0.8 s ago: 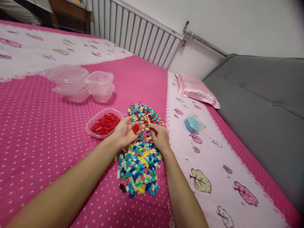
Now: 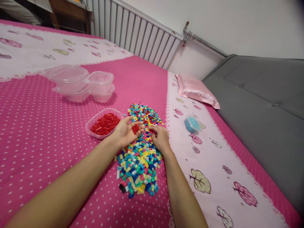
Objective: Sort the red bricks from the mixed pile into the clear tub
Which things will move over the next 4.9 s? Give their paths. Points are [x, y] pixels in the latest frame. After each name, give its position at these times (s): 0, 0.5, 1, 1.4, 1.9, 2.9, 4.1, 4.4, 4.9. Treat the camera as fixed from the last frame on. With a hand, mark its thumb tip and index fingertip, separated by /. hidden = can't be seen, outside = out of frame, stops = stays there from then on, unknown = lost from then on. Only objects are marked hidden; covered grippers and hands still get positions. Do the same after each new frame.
small red brick: hidden [154, 131] [155, 129] [157, 122] [160, 119] hidden hidden hidden hidden
right hand: [154, 134]/[148, 129] [153, 133]/[150, 130] [152, 131]/[151, 128] [156, 124]/[155, 120] [160, 122]/[160, 116] [151, 129]/[153, 122] [152, 129]/[153, 123] [154, 127]/[154, 126] [155, 128]/[154, 127]

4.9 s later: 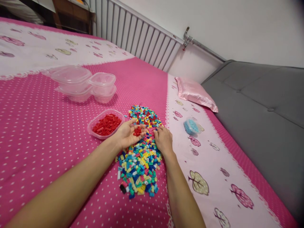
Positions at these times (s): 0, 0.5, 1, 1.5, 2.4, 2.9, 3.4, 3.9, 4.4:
left hand: [137, 121]/[144, 124] [138, 122]/[144, 124] [140, 126]/[144, 126] [115, 141]/[107, 156] [89, 166]/[87, 169] [90, 165]/[87, 167] [89, 166]/[87, 166] [90, 166]/[88, 167] [85, 159]/[83, 171]
right hand: [155, 130]/[154, 128] [154, 125]/[151, 119] [158, 124]/[153, 120] [172, 135]/[167, 134] [150, 216]/[171, 187] [151, 217]/[170, 189] [151, 218]/[170, 190] [151, 217]/[169, 190] [151, 214]/[168, 189]

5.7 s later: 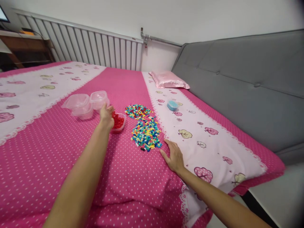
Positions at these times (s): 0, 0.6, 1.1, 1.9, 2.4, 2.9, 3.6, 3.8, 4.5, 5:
left hand: [104, 104]/[113, 104] [97, 125]/[94, 121] [99, 135]/[98, 131] [100, 137]/[96, 133] stops

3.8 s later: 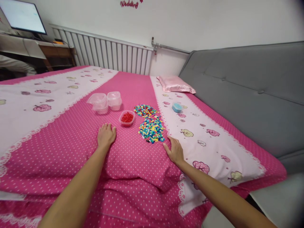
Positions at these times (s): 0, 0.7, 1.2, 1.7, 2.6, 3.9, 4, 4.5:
left hand: [114, 127]/[111, 125] [114, 127]/[110, 124] [114, 127]/[110, 124] [115, 128]/[111, 125] [115, 127]/[111, 125] [115, 127]/[112, 125] [115, 127]/[112, 125] [135, 120]/[131, 116]

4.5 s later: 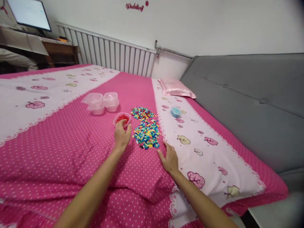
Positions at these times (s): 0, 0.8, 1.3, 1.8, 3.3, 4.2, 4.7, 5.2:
left hand: [129, 124]/[126, 120] [141, 125]/[140, 126] [142, 128]/[139, 125] [143, 131]/[140, 127] [142, 131]/[141, 129] [141, 129]/[140, 129] [137, 125]/[136, 124] [128, 122]/[135, 121]
right hand: [159, 150]/[164, 142] [147, 111]/[149, 110] [143, 118]/[140, 115] [146, 118]/[140, 117] [144, 121]/[140, 120] [150, 118]/[146, 118] [145, 120]/[144, 119] [143, 114]/[143, 114]

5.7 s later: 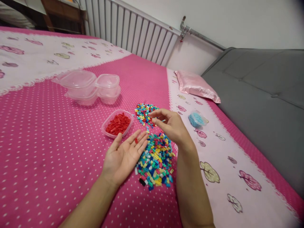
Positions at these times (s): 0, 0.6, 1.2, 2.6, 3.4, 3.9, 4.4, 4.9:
right hand: [153, 120]/[149, 116] [155, 126]/[152, 123] [157, 124]/[155, 122] [150, 121]/[147, 119] [152, 127]/[145, 127] [163, 125]/[157, 123] [155, 124]/[154, 121] [158, 123]/[157, 122]

